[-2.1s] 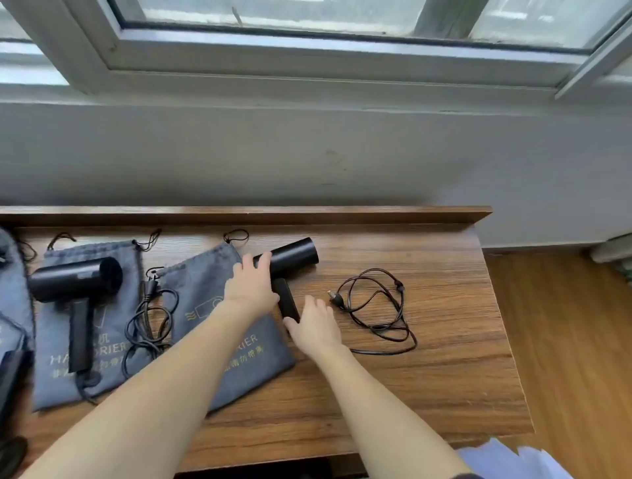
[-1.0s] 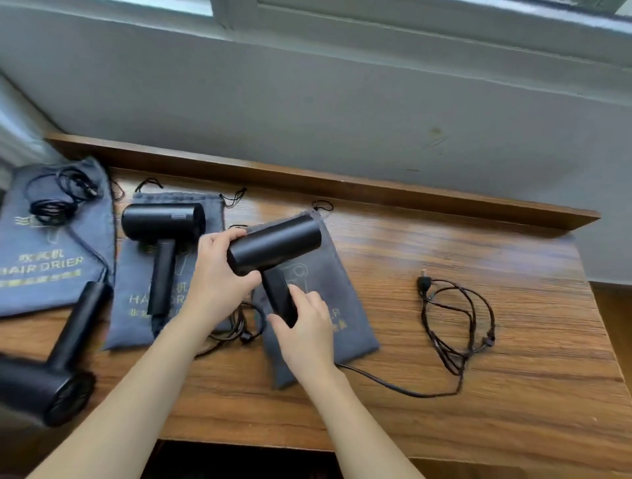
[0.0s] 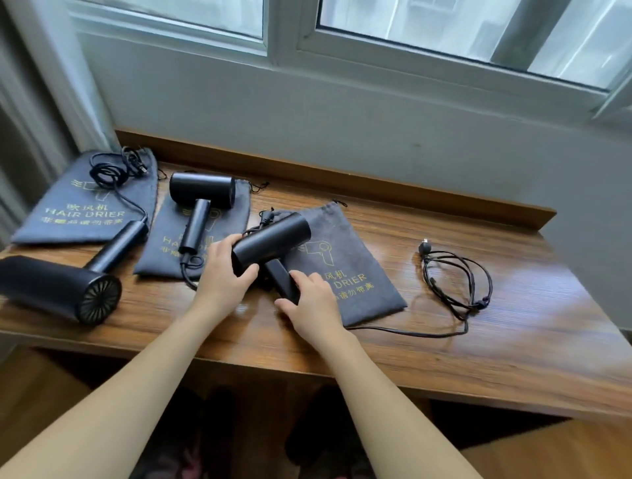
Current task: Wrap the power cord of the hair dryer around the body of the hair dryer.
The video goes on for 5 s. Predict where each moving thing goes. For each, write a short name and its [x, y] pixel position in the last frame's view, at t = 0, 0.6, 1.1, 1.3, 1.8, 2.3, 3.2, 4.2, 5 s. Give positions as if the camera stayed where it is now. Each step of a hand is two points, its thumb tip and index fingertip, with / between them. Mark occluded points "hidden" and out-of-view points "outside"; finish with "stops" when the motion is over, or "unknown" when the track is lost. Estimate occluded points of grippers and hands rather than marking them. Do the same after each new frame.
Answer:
black folding hair dryer: [270, 244] [266, 241] [266, 242] [267, 243] [251, 229] stops
black power cord with plug: [456, 288] [457, 283] [399, 243] [383, 203] [329, 265] [329, 274] [326, 266] [335, 278] [339, 276]
left hand: [254, 265]/[241, 235] [249, 267]/[233, 238] [250, 268]/[233, 239] [250, 268]/[233, 239] [235, 242]/[229, 211] [324, 286]/[311, 252] [311, 255]/[316, 266] [310, 254]/[307, 241] [324, 265]/[303, 258]
right hand: [278, 297]/[290, 271] [415, 288]/[424, 276] [409, 254]/[393, 239] [380, 232]/[365, 215] [326, 288]/[322, 270] [330, 297]/[335, 277] [322, 288]/[327, 298] [350, 291]/[349, 287] [362, 285]/[377, 272]

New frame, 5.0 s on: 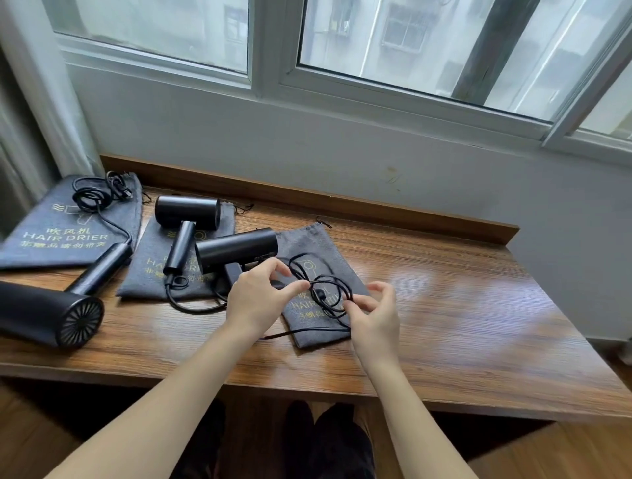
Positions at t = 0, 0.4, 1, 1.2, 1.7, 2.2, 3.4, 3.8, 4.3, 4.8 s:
left hand: [309, 281]/[289, 274] [307, 288]/[309, 272] [280, 284]/[281, 289] [288, 300]/[288, 281] [309, 327]/[304, 298] [322, 236]/[335, 238] [330, 309]/[330, 287] [311, 319]/[295, 305] [327, 292]/[326, 320] [324, 287]/[318, 298]
right hand: [345, 299]/[359, 286] [333, 302]/[337, 293] [389, 288]/[386, 284] [384, 291]/[385, 286] [361, 299]/[361, 290] [332, 306]/[352, 264] [374, 313]/[379, 302] [370, 308]/[381, 303] [349, 301]/[363, 297] [335, 294]/[339, 285]

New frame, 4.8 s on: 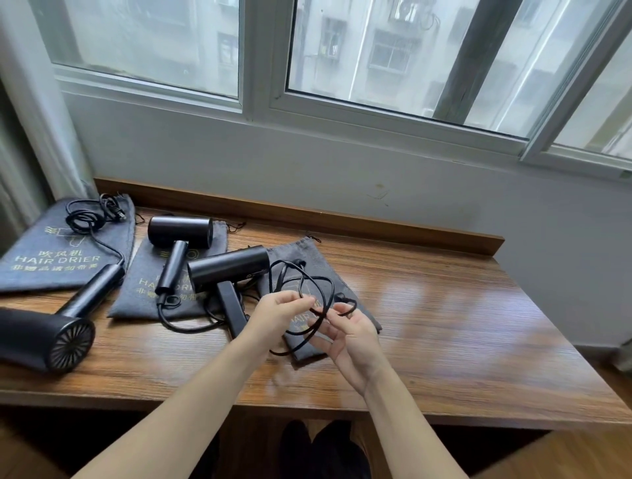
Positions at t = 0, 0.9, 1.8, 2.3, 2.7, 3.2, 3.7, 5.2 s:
black power cord with plug: [305, 301] [310, 308] [321, 316] [321, 309] [318, 310] [318, 308] [318, 308] [311, 347]
left hand: [314, 302]/[309, 314] [289, 246]/[298, 266] [310, 277]/[315, 288] [302, 275]/[302, 259] [302, 263]/[303, 278] [303, 254]/[309, 268] [257, 279]/[281, 242] [329, 312]/[325, 306]
right hand: [325, 309]/[329, 300] [328, 317]/[339, 281] [323, 294]/[313, 292] [343, 292]/[334, 287] [350, 299]/[355, 294] [342, 286]/[335, 294] [348, 292]/[344, 288] [323, 303]/[319, 314]

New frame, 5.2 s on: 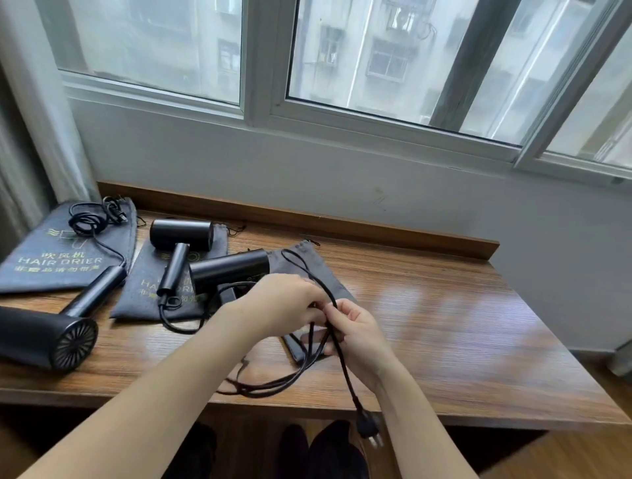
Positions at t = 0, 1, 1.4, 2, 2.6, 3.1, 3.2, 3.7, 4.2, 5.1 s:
black power cord with plug: [311, 346] [306, 334] [301, 345] [315, 362] [321, 365] [334, 352] [335, 349] [338, 301] [335, 320] [351, 325]
left hand: [328, 312]/[325, 307] [286, 258]/[294, 253] [299, 222]/[314, 222] [352, 255]/[357, 237] [336, 274]/[348, 262] [325, 369]/[320, 368] [317, 362]/[312, 360] [267, 232]/[267, 236] [308, 327]/[317, 308] [317, 286]/[304, 305]
right hand: [323, 303]/[318, 314] [378, 292]/[366, 297] [338, 297]/[348, 292] [333, 285]/[326, 275] [319, 314]/[328, 289] [372, 312]/[381, 291] [383, 315]/[388, 295] [439, 333]/[441, 320] [400, 304]/[401, 305] [467, 364]/[460, 377]

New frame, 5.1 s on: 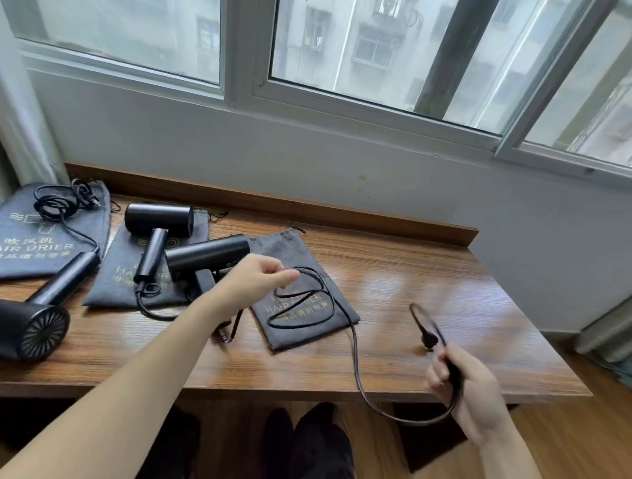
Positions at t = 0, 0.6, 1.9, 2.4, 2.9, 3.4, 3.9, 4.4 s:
black folding hair dryer: [207, 257] [207, 257] [207, 257] [183, 262] [224, 275] [267, 322] [272, 310] [287, 297]
black power cord with plug: [334, 308] [322, 312] [284, 352] [267, 374] [182, 354] [192, 346] [225, 344] [209, 344]
left hand: [300, 270]/[286, 289] [292, 261]/[301, 253] [264, 316]/[239, 364] [250, 303]/[257, 295] [247, 206]/[232, 226] [299, 231]/[295, 229] [290, 250]/[292, 234] [284, 238]/[289, 217]
right hand: [445, 343]/[438, 356] [370, 442]/[369, 455] [303, 300]/[290, 315] [293, 365]/[326, 367] [248, 290]/[273, 250] [255, 278]/[270, 286] [247, 313]/[282, 278] [252, 307]/[314, 260]

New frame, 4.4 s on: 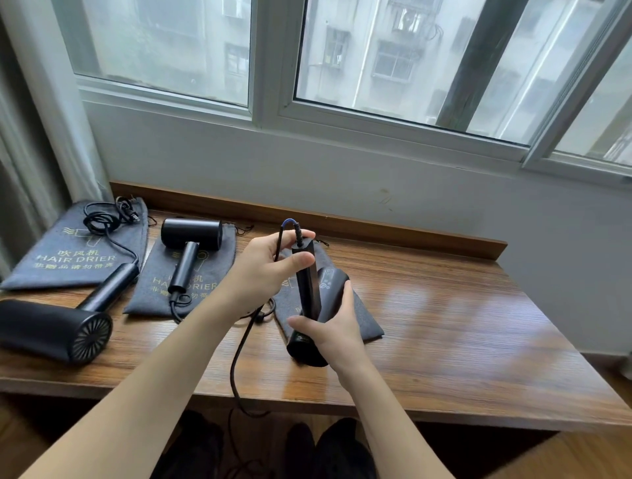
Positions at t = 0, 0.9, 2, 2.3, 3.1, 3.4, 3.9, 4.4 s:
black folding hair dryer: [318, 309] [326, 289] [324, 280] [330, 272] [318, 256] [313, 252] [315, 241] [316, 234]
black power cord with plug: [239, 354] [238, 352] [237, 352] [233, 356] [255, 359] [249, 352] stops
left hand: [310, 252]/[315, 232] [313, 246]/[318, 231] [280, 227]/[300, 228] [295, 257]/[315, 264] [330, 274]/[320, 243] [327, 262]/[323, 242] [319, 247]/[311, 245] [309, 253]/[311, 236]
right hand: [279, 318]/[338, 273] [289, 322]/[347, 252] [309, 307]/[322, 269] [312, 293]/[337, 265] [297, 297]/[331, 245] [298, 299]/[335, 251] [315, 284]/[333, 250] [314, 279]/[343, 245]

